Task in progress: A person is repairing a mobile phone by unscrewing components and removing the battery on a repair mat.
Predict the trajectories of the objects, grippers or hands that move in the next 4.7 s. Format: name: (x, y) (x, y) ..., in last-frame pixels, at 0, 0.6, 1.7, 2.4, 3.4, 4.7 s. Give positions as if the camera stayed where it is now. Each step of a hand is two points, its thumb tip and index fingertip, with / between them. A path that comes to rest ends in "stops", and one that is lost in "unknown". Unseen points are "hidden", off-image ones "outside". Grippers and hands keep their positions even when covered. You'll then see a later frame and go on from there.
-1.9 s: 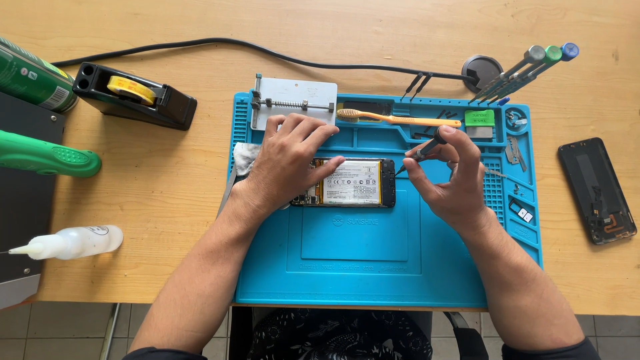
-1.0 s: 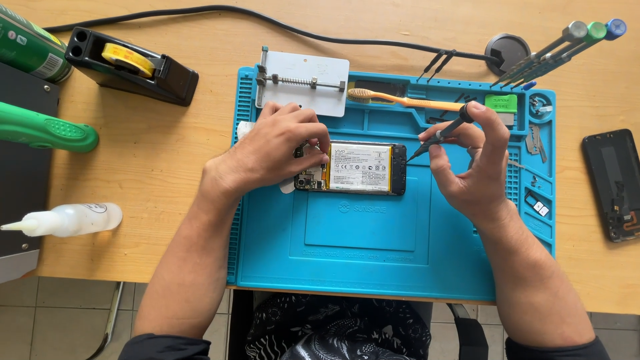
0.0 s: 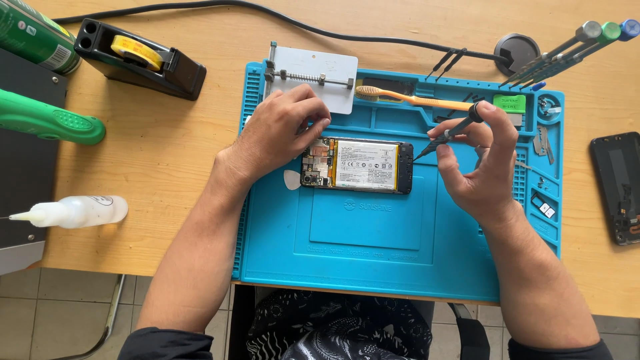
white phone battery with yellow edges: (366, 165) (366, 165) (366, 165) (371, 155) (383, 133) (372, 128)
left hand: (327, 121)/(326, 121) (329, 124)/(327, 122) (378, 183)/(382, 174) (401, 180)/(391, 189) (377, 129)/(396, 116) (366, 127)/(359, 110)
right hand: (440, 146)/(485, 103) (438, 145)/(484, 101) (436, 144)/(483, 102) (431, 147)/(473, 109) (431, 147)/(470, 109) (444, 148)/(474, 121)

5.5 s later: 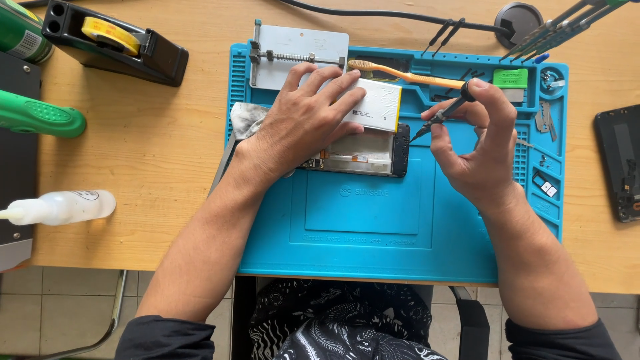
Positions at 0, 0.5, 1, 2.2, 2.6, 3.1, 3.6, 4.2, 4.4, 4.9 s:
gray precision screwdriver with black cap: (443, 113) (443, 111) (446, 113) (446, 113) (448, 117) (450, 114) (451, 117) (447, 116) (493, 101) (577, 156)
white phone battery with yellow edges: (368, 104) (375, 90) (374, 221) (361, 214) stops
left hand: (365, 129)/(359, 90) (364, 101)/(356, 85) (390, 193)/(376, 193) (377, 175)/(391, 119) (376, 175)/(388, 121) (274, 47)/(268, 58) (298, 130)/(280, 110) (293, 174)/(279, 163) (287, 176)/(272, 174) (413, 149)/(407, 151)
right hand: (435, 125)/(469, 92) (432, 125)/(464, 92) (422, 130)/(475, 83) (432, 124)/(470, 80) (424, 130)/(476, 85) (434, 121)/(479, 95) (429, 120)/(484, 101) (422, 121)/(474, 93) (481, 102)/(569, 78) (560, 151)/outside

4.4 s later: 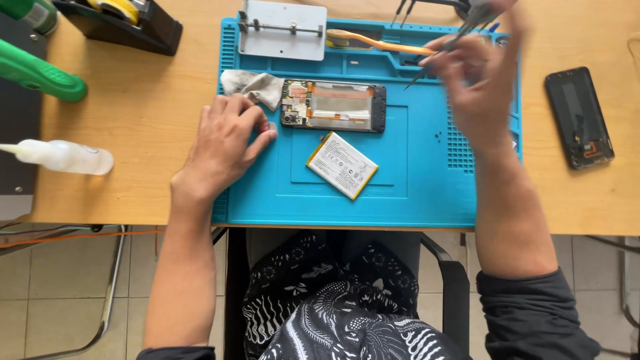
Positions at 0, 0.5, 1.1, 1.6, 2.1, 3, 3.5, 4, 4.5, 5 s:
gray precision screwdriver with black cap: (448, 47) (522, 93) (514, 95) (512, 95) (527, 94) (422, 54) (414, 56) (408, 60) (405, 63) (406, 57)
left hand: (274, 134)/(261, 132) (386, 100)/(380, 101) (381, 94)/(375, 95) (377, 87)/(369, 90) (369, 76)/(365, 74) (369, 140)/(362, 80) (369, 140)/(363, 81) (369, 140)/(363, 81) (370, 139)/(362, 81) (368, 131)/(367, 83)
right hand: (441, 53)/(502, 15) (510, 94)/(580, 70) (504, 95)/(564, 69) (502, 95)/(562, 69) (521, 92)/(592, 70) (408, 68)/(449, 27) (400, 70)/(439, 29) (393, 76)/(428, 35) (386, 81)/(420, 43) (387, 74)/(428, 24)

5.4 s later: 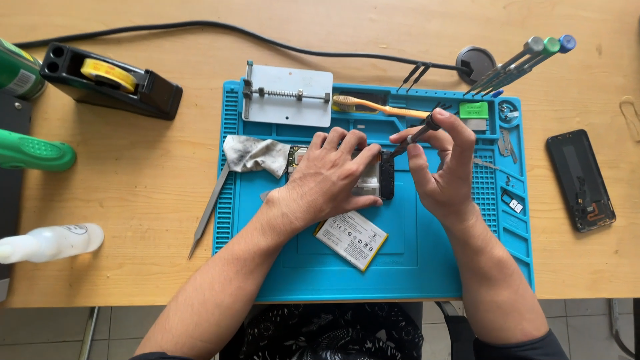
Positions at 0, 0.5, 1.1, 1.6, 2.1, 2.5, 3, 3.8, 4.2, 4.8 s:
gray precision screwdriver with black cap: (413, 138) (414, 137) (412, 138) (416, 136) (412, 135) (412, 136) (385, 140) (367, 149) (372, 141) (376, 144)
left hand: (378, 201)/(374, 153) (378, 200)/(372, 155) (378, 200)/(373, 154) (380, 207)/(368, 155) (378, 206)/(369, 155) (379, 206)/(368, 156) (387, 197)/(375, 143) (385, 199)/(367, 148) (378, 192)/(366, 150) (372, 184)/(365, 151)
right hand: (410, 148)/(437, 111) (401, 148)/(442, 108) (404, 148)/(439, 109) (401, 145)/(437, 117) (401, 147)/(425, 119) (378, 161)/(432, 115) (354, 194)/(390, 129) (343, 199)/(370, 139) (348, 192)/(371, 139) (350, 185)/(376, 139)

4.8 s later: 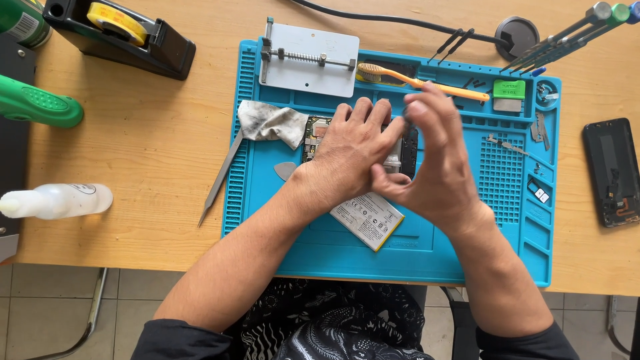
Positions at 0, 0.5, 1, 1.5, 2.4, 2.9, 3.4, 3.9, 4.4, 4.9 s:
gray precision screwdriver with black cap: (408, 116) (387, 127) (446, 112) (443, 108) (447, 107) (446, 108) (445, 107) (563, 127) (557, 105) (537, 130)
left hand: (393, 162)/(389, 127) (414, 171)/(392, 120) (403, 184)/(390, 132) (400, 184)/(393, 130) (400, 185)/(396, 128) (400, 185)/(396, 128) (400, 184)/(395, 128) (401, 184)/(396, 128) (398, 187)/(403, 123) (396, 180)/(403, 108)
right hand: (373, 161)/(411, 109) (361, 171)/(392, 120) (436, 127)/(473, 88) (419, 125)/(462, 88) (419, 122)/(469, 86) (416, 121)/(471, 88) (413, 119)/(468, 86) (537, 115)/(553, 118) (533, 101)/(539, 89) (521, 131)/(541, 111)

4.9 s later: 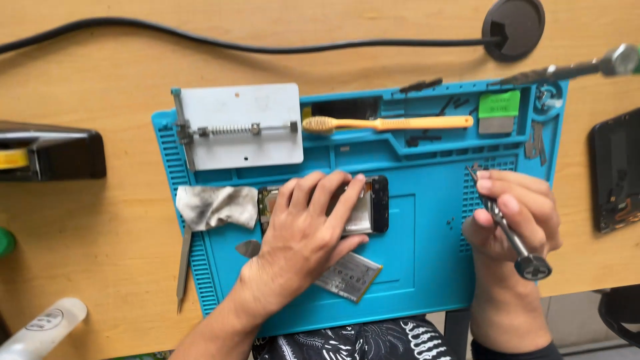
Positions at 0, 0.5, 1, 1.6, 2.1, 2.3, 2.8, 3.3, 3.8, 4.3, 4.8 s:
gray precision screwdriver with black cap: (503, 223) (549, 209) (592, 190) (572, 181) (572, 192) (594, 201) (582, 186) (547, 192) (454, 234) (479, 234) (442, 229)
left hand: (363, 241)/(359, 177) (366, 238)/(362, 177) (364, 243)/(360, 188) (366, 243)/(368, 187) (368, 242)/(380, 197) (376, 242)/(390, 204) (454, 238)/(451, 244) (423, 263)/(408, 258) (343, 257)/(335, 251) (355, 282)/(361, 269) (343, 278)/(349, 265)
right hand: (487, 217)/(509, 201) (530, 205)/(559, 187) (578, 188)/(604, 165) (563, 177)/(583, 154) (558, 194)/(577, 167) (578, 201)/(599, 171) (559, 185)/(580, 151) (524, 192)/(547, 158) (431, 227)/(498, 236) (479, 248)/(564, 222) (436, 243)/(521, 221)

